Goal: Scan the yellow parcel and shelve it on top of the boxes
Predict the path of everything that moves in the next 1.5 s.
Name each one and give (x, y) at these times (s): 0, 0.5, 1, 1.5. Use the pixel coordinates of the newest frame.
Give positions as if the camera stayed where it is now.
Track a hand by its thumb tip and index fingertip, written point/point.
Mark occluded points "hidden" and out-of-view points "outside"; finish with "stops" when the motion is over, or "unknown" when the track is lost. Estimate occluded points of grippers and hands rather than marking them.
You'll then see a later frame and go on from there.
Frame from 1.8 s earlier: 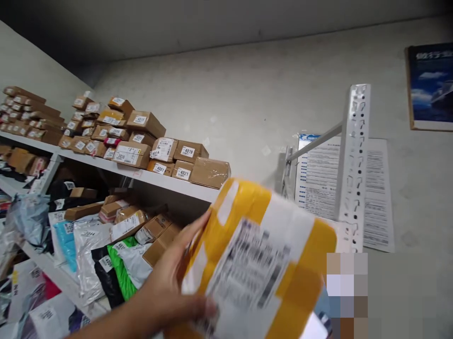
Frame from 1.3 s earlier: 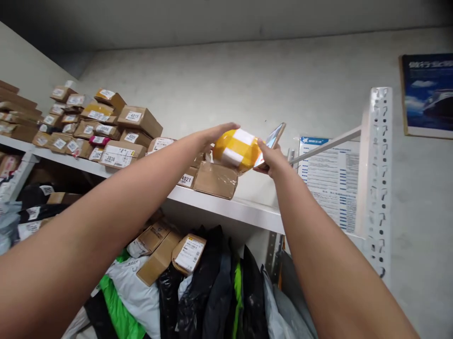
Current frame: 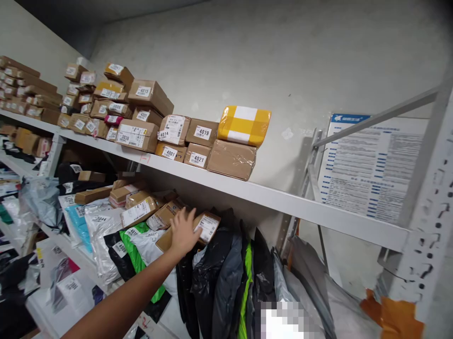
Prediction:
smartphone: hidden (209, 244) (228, 251) outside
long brown cardboard box: (166, 240) (177, 222) (172, 238) (199, 300)
left hand: (199, 231)/(192, 213) (174, 221)/(165, 214) (166, 267)/(172, 260) (184, 248)/(190, 242)

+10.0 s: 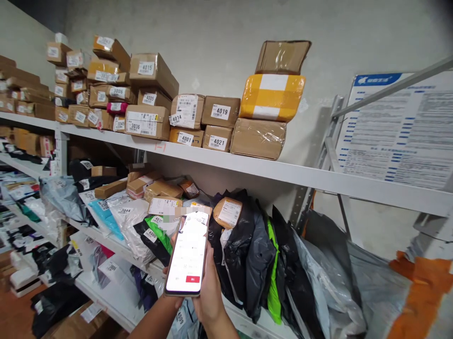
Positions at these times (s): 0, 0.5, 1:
smartphone: (188, 252) (190, 249) (203, 268)
right hand: (210, 247)/(198, 231) (212, 247)/(202, 232) (202, 302)/(213, 246)

